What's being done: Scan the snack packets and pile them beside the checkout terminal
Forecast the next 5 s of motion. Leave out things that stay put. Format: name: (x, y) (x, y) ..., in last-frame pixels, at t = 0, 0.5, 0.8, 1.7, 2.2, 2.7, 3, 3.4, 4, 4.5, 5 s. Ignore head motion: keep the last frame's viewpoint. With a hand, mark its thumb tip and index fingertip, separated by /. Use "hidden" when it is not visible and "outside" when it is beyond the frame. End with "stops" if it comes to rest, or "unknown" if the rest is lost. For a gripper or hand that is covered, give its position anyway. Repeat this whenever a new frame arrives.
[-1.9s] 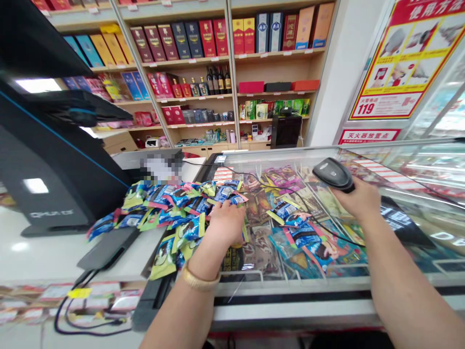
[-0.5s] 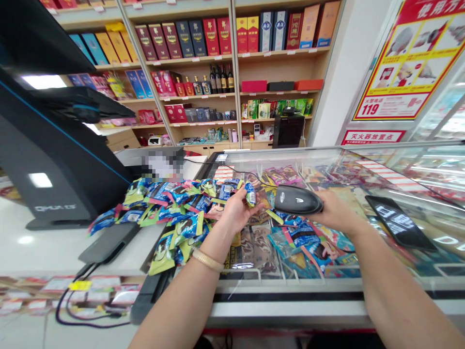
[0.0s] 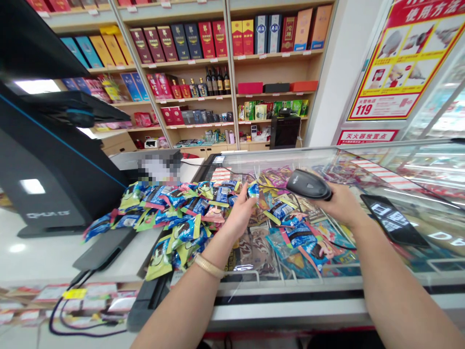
black handheld barcode scanner: (309, 185) (333, 175) (328, 178) (314, 182) (309, 183) (305, 186) (289, 201) (284, 205) (300, 184) (315, 177) (311, 183)
blue and green snack packet: (253, 190) (273, 197) hidden hidden hidden hidden hidden hidden hidden hidden hidden
blue and green snack packet: hidden hidden hidden hidden hidden (233, 186) (238, 189) (241, 191) (248, 194) (263, 199) (256, 204)
left hand: (257, 199)/(253, 183) (276, 213)/(276, 190) (277, 210)/(278, 187) (209, 227)/(208, 206) (211, 212)/(216, 201) (227, 182)/(237, 179) (246, 200)/(244, 179) (248, 200)/(246, 182) (253, 205)/(250, 188) (262, 212)/(260, 192) (264, 218)/(268, 193)
right hand: (308, 199)/(310, 195) (325, 187)/(334, 182) (323, 189)/(331, 184) (313, 192)/(316, 186) (308, 194)/(311, 188) (301, 198)/(302, 193) (292, 212)/(288, 207) (288, 215)/(285, 211) (303, 194)/(300, 187) (316, 188)/(316, 180) (310, 192)/(312, 185)

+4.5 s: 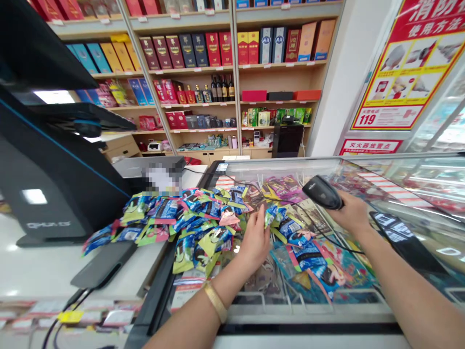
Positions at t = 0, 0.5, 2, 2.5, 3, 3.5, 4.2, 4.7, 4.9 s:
black handheld barcode scanner: (323, 193) (319, 198) (318, 207) (303, 225) (327, 196) (331, 193) (327, 197) (314, 212) (304, 225)
blue and green snack packet: (270, 215) (264, 222) (263, 227) (263, 227) hidden hidden hidden hidden hidden
blue and pink snack packet: hidden hidden (239, 206) (249, 211) (262, 213) (276, 208) (269, 211) stops
blue and green snack packet: hidden hidden hidden hidden hidden hidden (226, 229) (244, 209) (250, 213)
left hand: (269, 229)/(267, 207) (272, 237)/(276, 210) (248, 213)/(233, 207) (259, 223)/(246, 213) (272, 238)/(270, 221) (288, 245)/(289, 209) (226, 235)/(232, 221) (240, 198)/(249, 198) (246, 200)/(253, 198)
right hand: (324, 204)/(324, 196) (318, 208)/(319, 200) (314, 218)/(315, 215) (303, 233)/(297, 228) (327, 207)/(327, 199) (331, 205)/(333, 197) (328, 208)/(328, 201) (314, 223)/(311, 215) (308, 233)/(300, 225)

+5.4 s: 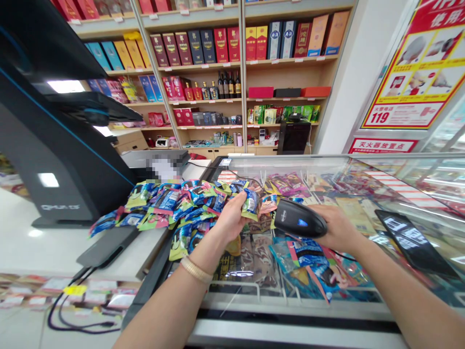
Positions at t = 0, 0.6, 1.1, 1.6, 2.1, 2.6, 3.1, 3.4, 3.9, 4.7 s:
black handheld barcode scanner: (300, 219) (335, 187) (330, 190) (326, 192) (319, 198) (317, 198) (327, 191) (338, 186) (335, 188) (331, 190)
blue and green snack packet: (251, 204) (292, 207) (292, 220) stops
blue and green snack packet: hidden hidden hidden (243, 188) (259, 180) (266, 182) (268, 187) (282, 199) stops
left hand: (247, 192)/(255, 189) (299, 212)/(300, 198) (256, 192)/(252, 178) (248, 197)/(244, 190) (258, 190)/(255, 174) (264, 193)/(262, 176) (268, 197)/(265, 181) (281, 207)/(280, 191) (263, 201)/(261, 186) (250, 205)/(244, 199)
right hand: (303, 228)/(295, 222) (334, 200)/(336, 194) (331, 200)/(331, 193) (325, 203)/(326, 194) (318, 210)/(317, 206) (317, 210)/(315, 204) (324, 204)/(323, 197) (339, 197)/(340, 190) (338, 200)/(339, 193) (333, 201)/(331, 190)

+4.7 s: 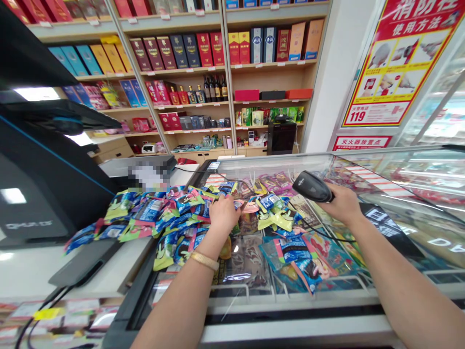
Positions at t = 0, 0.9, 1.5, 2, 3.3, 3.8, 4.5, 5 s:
black handheld barcode scanner: (313, 187) (297, 200) (313, 188) (317, 185) (295, 207) (288, 216) (315, 186) (311, 186)
blue and pink snack packet: (234, 205) (249, 191) (271, 205) (279, 208) stops
blue snack packet: hidden hidden hidden hidden (239, 198) (244, 201) (261, 211) (264, 238)
left hand: (238, 207)/(232, 202) (251, 197)/(245, 183) (273, 209)/(270, 196) (258, 220)/(256, 192) (242, 206)/(239, 184) (249, 216)/(240, 186) (269, 225)/(259, 194) (251, 200)/(246, 182)
right hand: (316, 198)/(314, 188) (298, 211)/(293, 203) (312, 199)/(310, 188) (318, 197)/(318, 191) (296, 218)/(289, 208) (290, 225)/(284, 219) (315, 196)/(314, 188) (312, 197)/(311, 188)

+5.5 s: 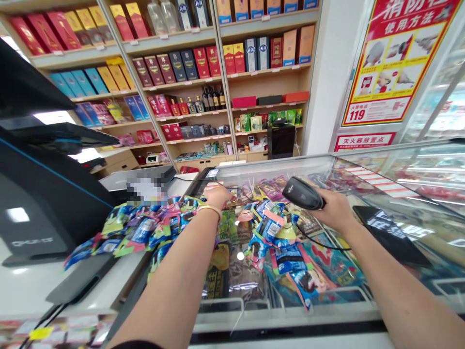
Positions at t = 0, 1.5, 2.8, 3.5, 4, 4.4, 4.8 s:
black handheld barcode scanner: (303, 194) (285, 221) (303, 198) (297, 209) (290, 217) (290, 217) (306, 194)
dark blue snack packet: hidden (240, 215) (272, 240) stops
blue and pink snack packet: hidden hidden hidden (213, 195) (235, 206) (236, 206) (252, 211)
left hand: (235, 194)/(225, 194) (235, 224)/(241, 198) (221, 220)/(220, 198) (206, 194)/(220, 193) (227, 204)/(241, 204) (228, 204)/(242, 204) (250, 218)/(253, 203)
right hand: (308, 205)/(305, 197) (289, 232)/(286, 220) (303, 209)/(303, 200) (297, 219)/(295, 212) (290, 228)/(288, 220) (291, 226)/(285, 218) (307, 204)/(307, 200)

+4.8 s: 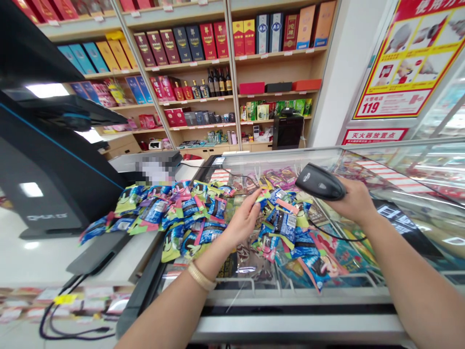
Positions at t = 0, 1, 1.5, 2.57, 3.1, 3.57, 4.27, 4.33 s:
black handheld barcode scanner: (320, 183) (316, 186) (312, 189) (295, 210) (295, 209) (318, 183) stops
blue and pink snack packet: (217, 207) (225, 206) (228, 206) (238, 194) (240, 194) (264, 199) (263, 204) (263, 204)
left hand: (262, 204)/(264, 190) (227, 213)/(217, 201) (231, 213)/(231, 196) (245, 202)/(239, 177) (249, 201)/(240, 178) (255, 207)/(255, 181) (234, 231)/(239, 205) (223, 239)/(230, 214)
right hand: (320, 193)/(320, 189) (315, 198)/(315, 190) (313, 199)/(316, 197) (302, 217)/(295, 210) (301, 217)/(296, 211) (317, 195)/(316, 186) stops

